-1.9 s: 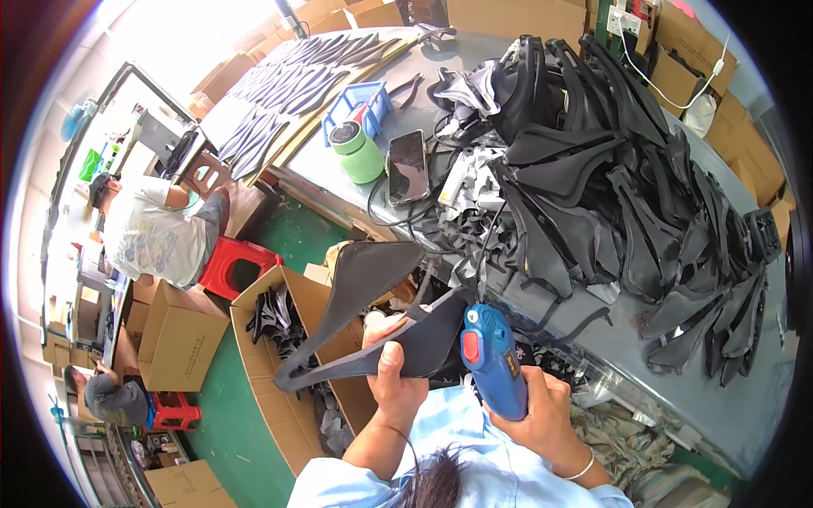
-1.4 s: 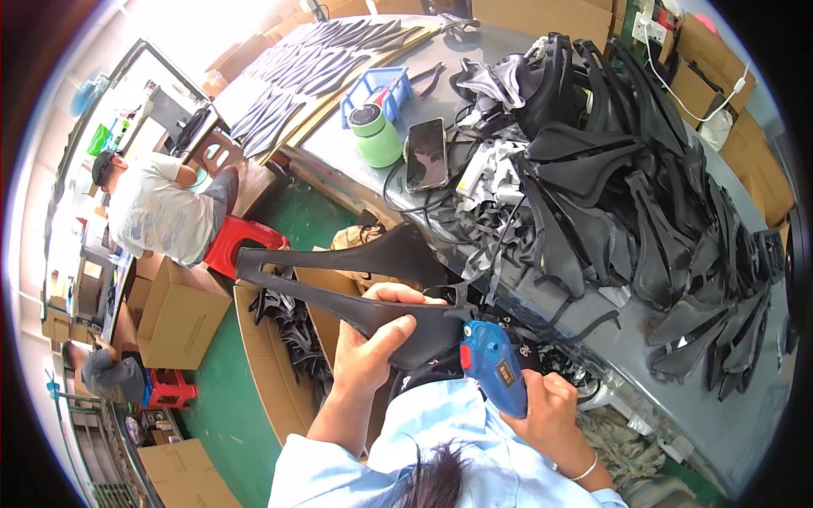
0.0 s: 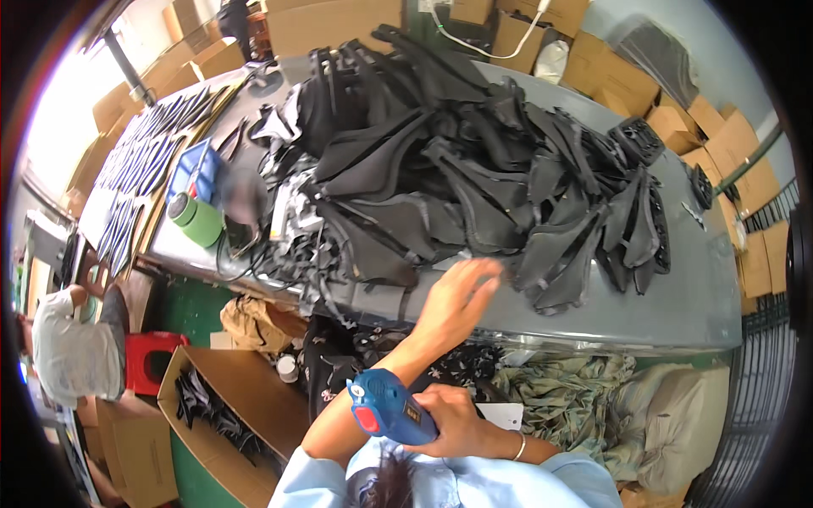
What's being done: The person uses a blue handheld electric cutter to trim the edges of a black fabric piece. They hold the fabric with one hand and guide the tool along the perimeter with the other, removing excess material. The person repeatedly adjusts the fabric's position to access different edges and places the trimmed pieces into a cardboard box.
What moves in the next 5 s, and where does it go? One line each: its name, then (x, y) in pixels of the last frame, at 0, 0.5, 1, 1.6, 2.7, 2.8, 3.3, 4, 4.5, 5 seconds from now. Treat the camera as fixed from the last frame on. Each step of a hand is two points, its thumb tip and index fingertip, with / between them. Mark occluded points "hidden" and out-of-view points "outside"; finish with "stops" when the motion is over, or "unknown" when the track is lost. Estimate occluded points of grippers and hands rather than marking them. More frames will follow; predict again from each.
blue electric cutter: (391, 408) (456, 367) (416, 296) (417, 292) (349, 395) (348, 395) (347, 374) (359, 293) (344, 385) (346, 382)
black forked fabric piece: (559, 260) (511, 214) (349, 341) (323, 370) (282, 349) (284, 349) (303, 353) (293, 401) (219, 406) (216, 412)
left hand: (495, 288)/(494, 268) (471, 240)/(468, 232) (401, 376)/(412, 374) (288, 370)/(290, 359) (284, 389)/(257, 369) (293, 389)/(262, 366) (312, 396)/(289, 365) (304, 390)/(324, 355) (226, 404)/(225, 348) (235, 392)/(238, 349)
right hand: (402, 443)/(405, 402) (429, 409)/(453, 375) (396, 350)/(421, 323) (399, 349)/(422, 322) (375, 433)/(375, 401) (374, 433)/(374, 401) (367, 419)/(369, 377) (344, 372)/(362, 327) (361, 429)/(366, 387) (376, 426)/(369, 383)

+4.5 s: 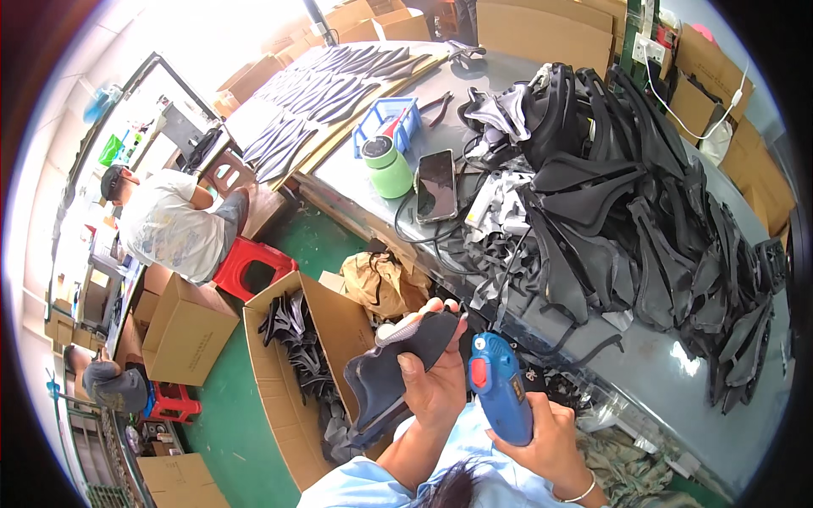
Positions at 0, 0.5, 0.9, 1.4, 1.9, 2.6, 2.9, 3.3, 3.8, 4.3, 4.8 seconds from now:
blue electric cutter: (499, 387) (502, 386) (505, 386) (503, 386) (499, 387) (490, 401) (491, 405) (521, 377) (500, 392) (502, 396) (510, 394)
black forked fabric piece: (394, 366) (386, 370) (380, 357) (386, 358) (376, 358) (396, 322) (413, 351) (431, 347) (394, 375) (393, 388) (366, 383)
left hand: (396, 364)/(419, 308) (418, 358)/(431, 316) (436, 336)/(443, 308) (426, 338)/(424, 309) (444, 347)/(443, 316) (467, 356)/(476, 326) (484, 365)/(490, 346) (488, 405)/(493, 381) (421, 323)/(413, 299) (445, 353)/(440, 322) (447, 357)/(456, 331)
right hand: (490, 433)/(519, 398) (503, 436)/(526, 396) (510, 433)/(531, 395) (507, 435)/(528, 396) (503, 434)/(523, 397) (497, 445)/(514, 411) (491, 458)/(509, 418) (500, 429)/(527, 389) (492, 444)/(521, 407) (507, 440)/(526, 408) (515, 436)/(533, 403)

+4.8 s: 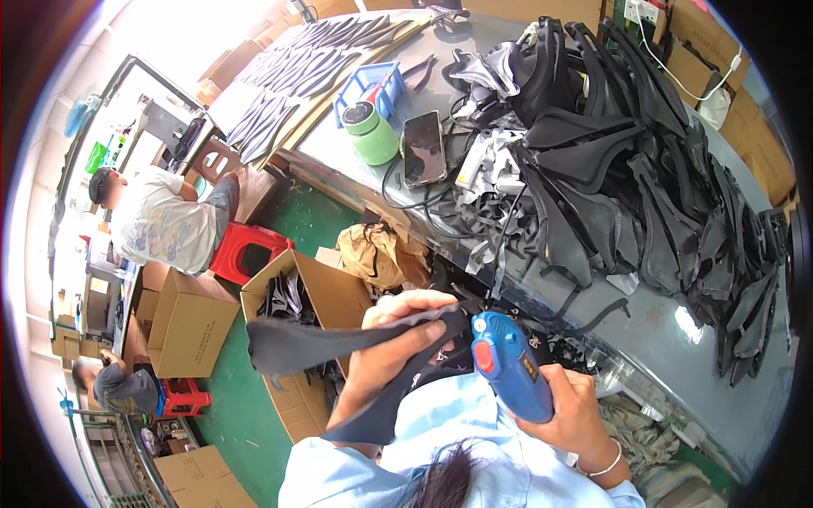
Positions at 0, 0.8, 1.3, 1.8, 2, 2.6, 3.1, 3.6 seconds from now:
blue electric cutter: (511, 366) (497, 379) (480, 380) (492, 360) (491, 362) (485, 364) (487, 362) (477, 374)
black forked fabric piece: (356, 362) (323, 321) (349, 329) (398, 312) (405, 319) (397, 337) (407, 324) (423, 333)
left hand: (440, 329)/(448, 301) (435, 347)/(453, 322) (465, 345)/(476, 310) (379, 289)/(362, 248) (390, 304)/(371, 265) (419, 328)/(400, 287) (440, 326)/(445, 285) (454, 346)/(471, 315)
right hand: (518, 410)/(536, 375) (519, 418)/(531, 389) (503, 416)/(515, 390) (505, 405)/(521, 369) (502, 409)/(518, 372) (494, 409)/(511, 374) (499, 405)/(521, 371) (491, 411)/(511, 381)

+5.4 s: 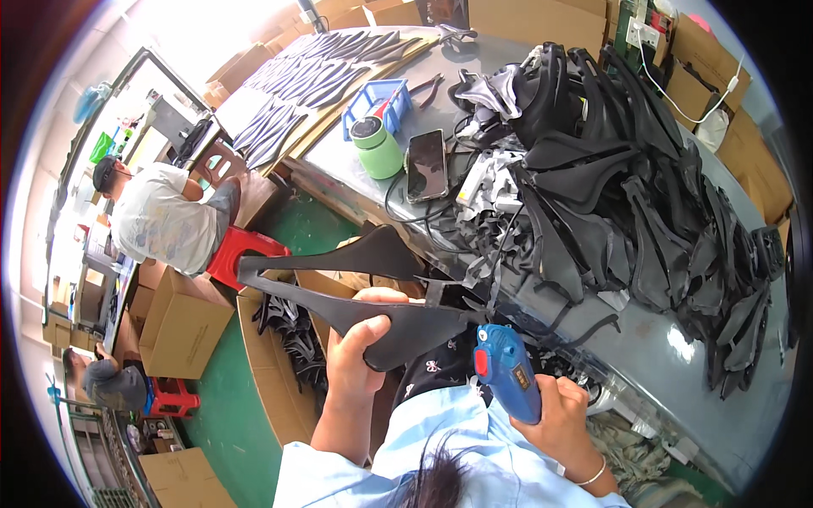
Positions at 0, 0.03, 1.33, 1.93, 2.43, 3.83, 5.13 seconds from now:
blue electric cutter: (507, 371) (505, 373) (498, 370) (551, 363) (590, 366) (575, 322) (536, 326)
black forked fabric piece: (656, 248) (656, 248) (656, 248) (656, 248) (656, 251) (485, 336) (481, 358)
left hand: (379, 325)/(399, 296) (379, 326)/(399, 296) (350, 409)/(353, 407) (618, 225)/(617, 224) (638, 216)/(636, 220) (457, 329)/(463, 315) (469, 372)/(472, 350)
right hand: (512, 415)/(532, 383) (512, 416)/(531, 383) (509, 410)/(521, 383) (524, 402)/(555, 375) (555, 390)/(587, 374) (532, 373)/(564, 353) (506, 386)/(540, 347)

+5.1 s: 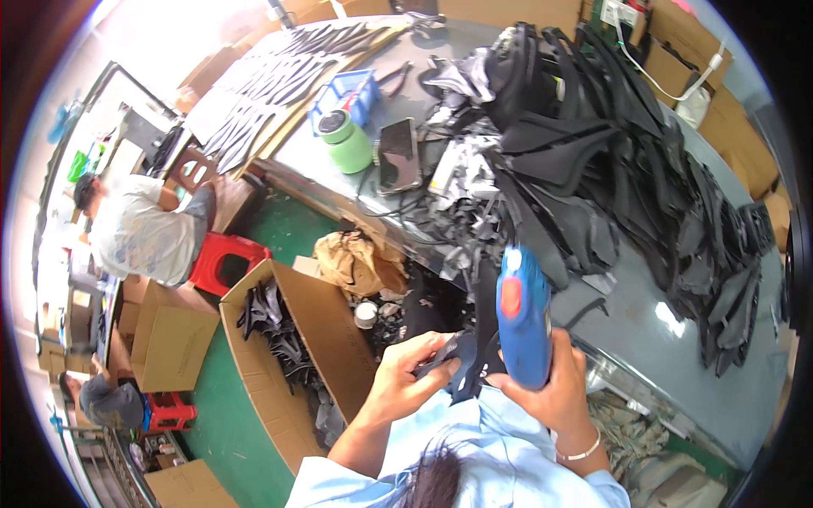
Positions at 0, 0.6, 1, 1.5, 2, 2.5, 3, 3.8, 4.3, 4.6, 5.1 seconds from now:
blue electric cutter: (523, 317) (567, 278) (492, 359) (487, 365) (492, 361) (493, 358) (485, 363) (476, 372) (477, 384) (478, 385) (460, 381)
black forked fabric piece: (467, 353) (444, 366) (360, 345) (361, 349) (344, 323) (358, 330) (353, 346) (357, 293) (389, 331) (392, 337) (381, 336)
left hand: (456, 368)/(458, 345) (470, 362)/(499, 326) (373, 343)/(390, 288) (381, 342)/(400, 295) (377, 311)/(406, 282) (393, 326)/(391, 287) (416, 322)/(407, 287) (432, 331)/(447, 303) (466, 339)/(476, 310) (470, 351)/(479, 327) (377, 299)/(399, 261)
right hand: (496, 381)/(528, 338) (518, 348)/(548, 308) (482, 413)/(511, 373) (484, 416)/(510, 377) (497, 406)/(520, 367) (499, 404)/(519, 366) (489, 411)/(511, 372) (491, 415)/(507, 381) (478, 439)/(496, 396) (482, 440)/(499, 394) (465, 430)/(486, 390)

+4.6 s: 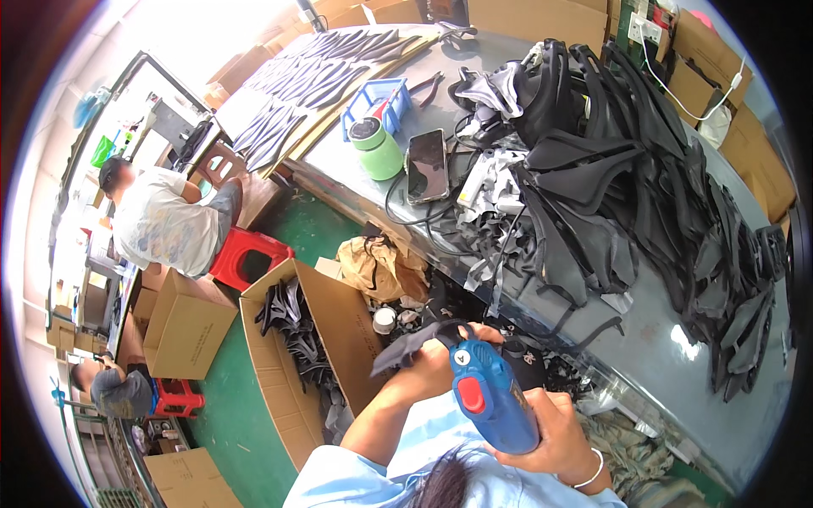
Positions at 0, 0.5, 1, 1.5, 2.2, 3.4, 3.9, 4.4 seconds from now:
blue electric cutter: (493, 395) (475, 390) (499, 374) (502, 373) (495, 388) (495, 376) stops
black forked fabric piece: (413, 343) (405, 341) (382, 373) (361, 374) (326, 315) (407, 328) (405, 341) (401, 340)
left hand: (487, 361)/(497, 339) (402, 305)/(426, 271) (425, 328)/(417, 288) (442, 332)/(449, 305) (436, 353)/(454, 334) (390, 318)/(375, 278) (415, 336)/(399, 297) (431, 335)/(423, 299)
right hand: (492, 449)/(512, 405) (476, 438)/(500, 400) (495, 423)/(524, 387) (508, 416)/(527, 384) (514, 422)/(526, 398) (503, 418)/(521, 385) (484, 429)/(512, 394) (499, 417)/(520, 383)

